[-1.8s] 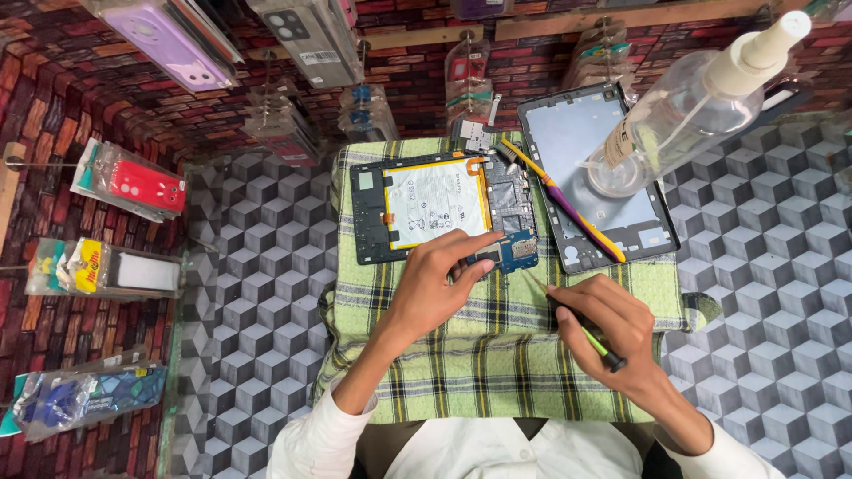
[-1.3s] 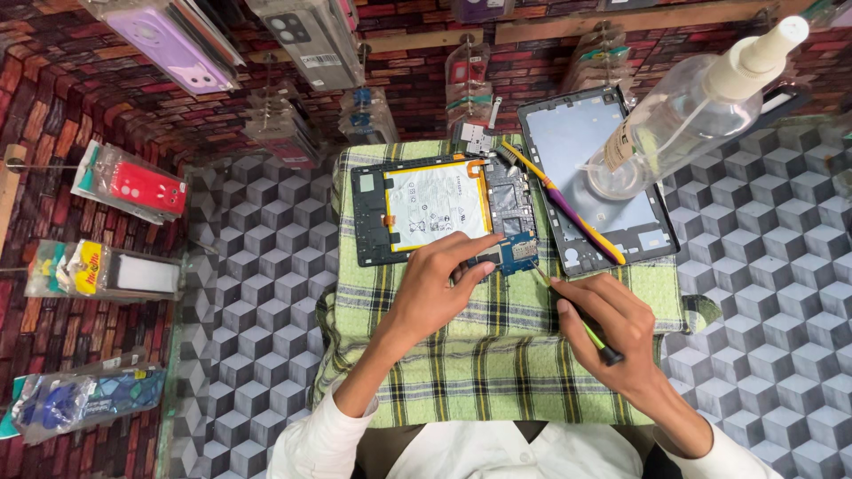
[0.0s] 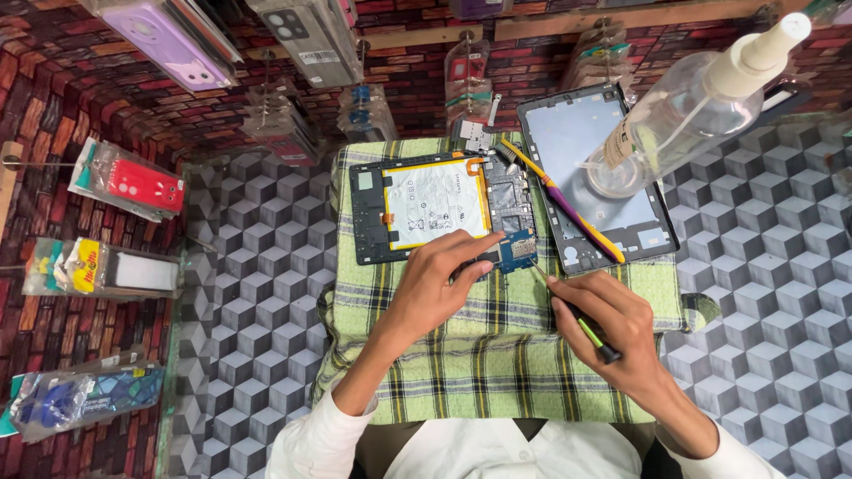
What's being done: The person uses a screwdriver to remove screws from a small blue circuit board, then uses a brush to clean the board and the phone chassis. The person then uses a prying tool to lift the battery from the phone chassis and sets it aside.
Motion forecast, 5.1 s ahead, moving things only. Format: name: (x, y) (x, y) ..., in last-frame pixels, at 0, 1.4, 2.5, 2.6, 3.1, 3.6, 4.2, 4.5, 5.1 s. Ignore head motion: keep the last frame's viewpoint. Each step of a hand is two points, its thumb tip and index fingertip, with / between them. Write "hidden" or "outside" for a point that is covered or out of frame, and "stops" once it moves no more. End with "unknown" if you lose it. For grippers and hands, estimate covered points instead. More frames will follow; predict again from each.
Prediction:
green and black screwdriver: (576, 315) (574, 307) (602, 290) (603, 290) (593, 290) (592, 303) (574, 316) stops
right hand: (559, 302)/(556, 284) (557, 299)/(554, 273) (590, 274)/(572, 263) (592, 274)/(571, 262) (580, 278)/(561, 263) (573, 289)/(564, 268) (559, 303)/(553, 285) stops

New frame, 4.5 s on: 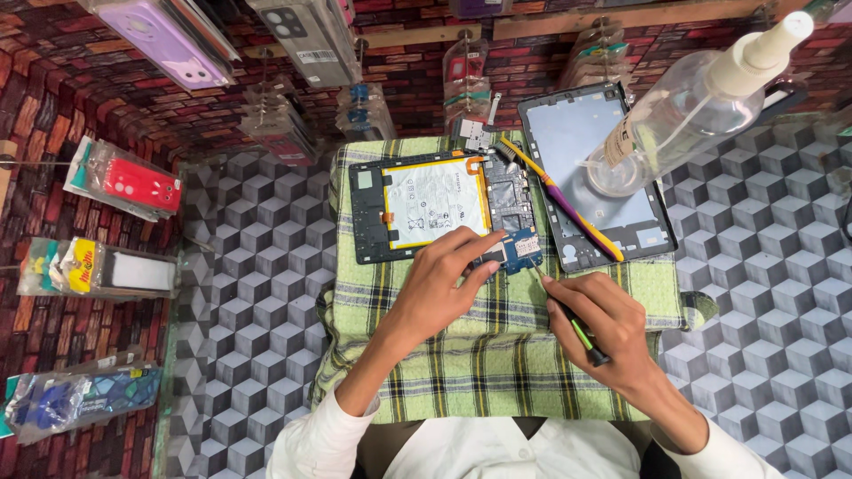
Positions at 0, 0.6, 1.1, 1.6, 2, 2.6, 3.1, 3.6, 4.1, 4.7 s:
right hand: (554, 302)/(547, 281) (552, 304)/(549, 287) (549, 305)/(544, 282) (547, 307)/(541, 282) (558, 294)/(559, 275) (553, 304)/(557, 288) (550, 304)/(552, 290) (552, 303)/(555, 292) (557, 299)/(561, 286) (568, 293)/(569, 288)

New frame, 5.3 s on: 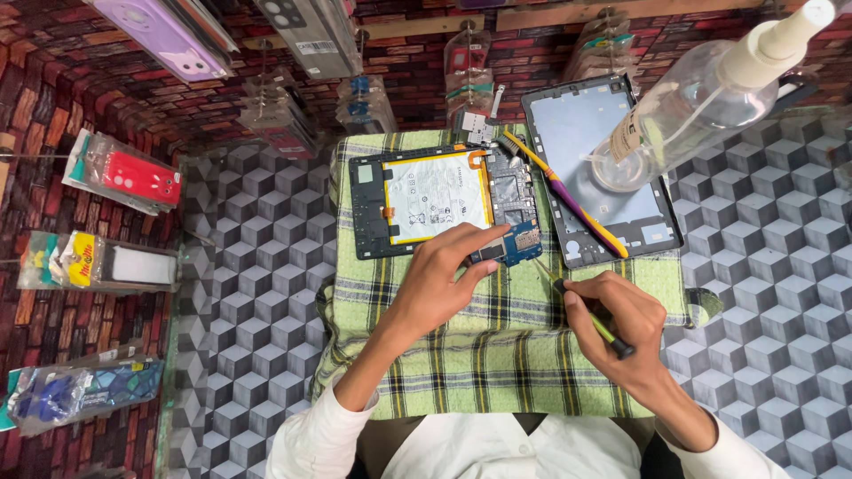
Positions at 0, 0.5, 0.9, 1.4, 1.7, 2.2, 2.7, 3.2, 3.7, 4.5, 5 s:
green and black screwdriver: (584, 309) (584, 308) (562, 314) (557, 318) (558, 319) (561, 314) (561, 317) (565, 314) (564, 309) (582, 312) (583, 311)
right hand: (573, 292)/(574, 290) (570, 292)/(574, 291) (550, 298)/(554, 294) (546, 306)/(548, 300) (545, 310)/(549, 300) (550, 300)/(554, 297) (550, 298)/(557, 301) (553, 301)/(560, 299) (551, 299)/(558, 291) (566, 295)/(575, 298) (567, 297)/(572, 293)

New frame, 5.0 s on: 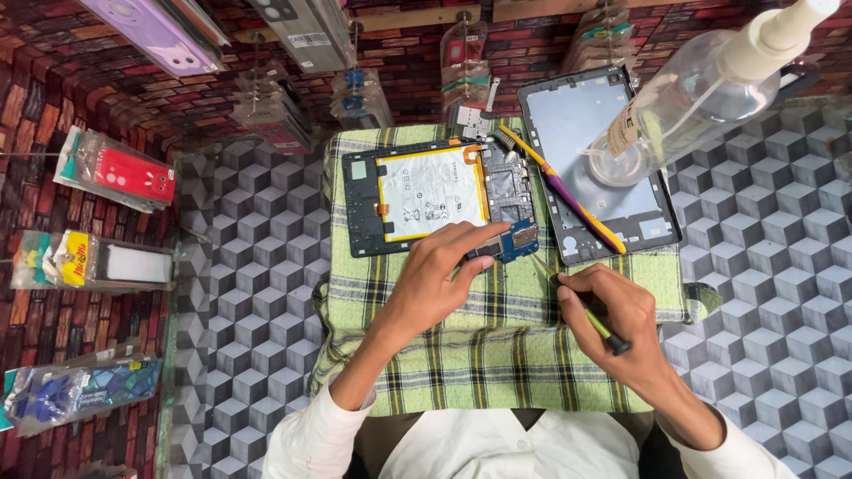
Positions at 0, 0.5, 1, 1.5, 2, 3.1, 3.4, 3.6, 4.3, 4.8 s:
small blue circuit board: (501, 243) (500, 243) (502, 243) (501, 243) (501, 243) (503, 239) (502, 237) (491, 219) (469, 251) (484, 257)
green and black screwdriver: (582, 306) (566, 309) (582, 306) (576, 307) (575, 302) (578, 289) (582, 294) (605, 296) (592, 299) (584, 302)
left hand: (490, 263)/(506, 220) (490, 262)/(505, 220) (491, 262)/(506, 220) (491, 262)/(506, 220) (492, 263)/(506, 221) (491, 251)/(503, 224) (492, 247)/(496, 225) (482, 231)/(477, 221) (490, 257)/(476, 247) (492, 241)/(486, 230)
right hand: (566, 292)/(570, 287) (552, 299)/(556, 289) (567, 292)/(571, 285) (562, 296)/(568, 291) (559, 292)/(563, 278) (564, 289)/(570, 260) (568, 293)/(574, 267) (590, 293)/(595, 261) (575, 299)/(578, 266) (568, 294)/(565, 276)

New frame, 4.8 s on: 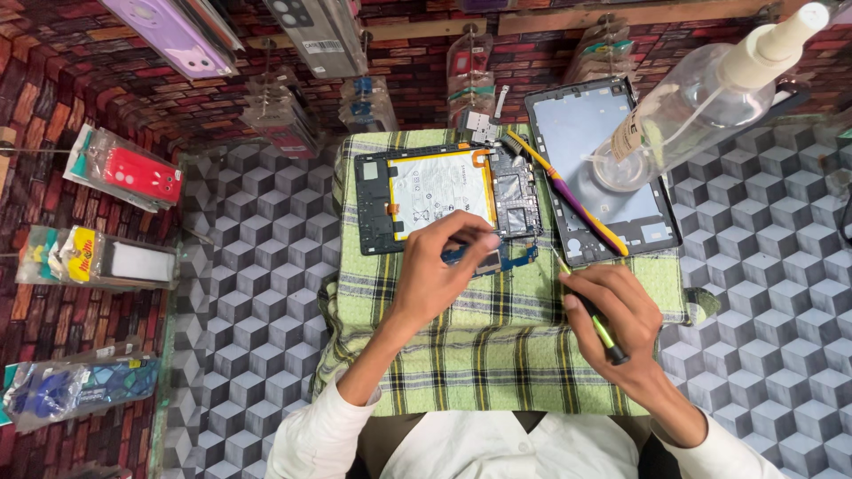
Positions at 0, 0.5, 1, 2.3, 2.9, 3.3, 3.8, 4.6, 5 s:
green and black screwdriver: (586, 302) (577, 309) (569, 307) (567, 310) (581, 306) (578, 303) (576, 307) stops
left hand: (496, 241)/(491, 231) (499, 258)/(495, 220) stops
right hand: (570, 294)/(567, 277) (565, 294)/(563, 275) (555, 294)/(554, 275) (555, 296)/(552, 280) (563, 288)/(557, 269) (562, 288)/(554, 268) stops

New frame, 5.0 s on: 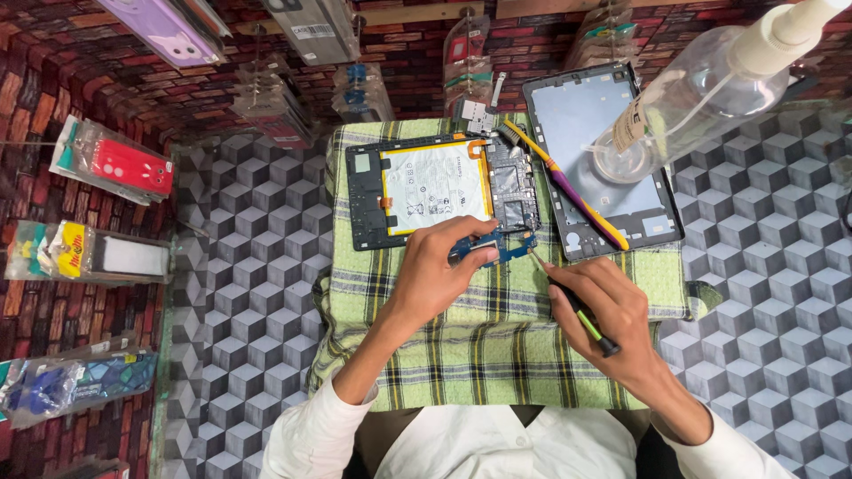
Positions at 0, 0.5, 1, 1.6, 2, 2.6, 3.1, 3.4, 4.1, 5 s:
green and black screwdriver: (571, 302) (571, 302) (573, 301) (577, 296) (573, 296) (585, 304) (577, 294) (575, 293) (575, 293) (604, 217)
right hand: (555, 289)/(551, 267) (554, 289)/(550, 269) (553, 289)/(551, 265) (561, 283)/(559, 257) (556, 286)/(554, 261) (564, 285)/(566, 265) (560, 290)/(566, 268) (561, 288)/(564, 268) (561, 287)/(564, 273) (567, 237)/(577, 222)

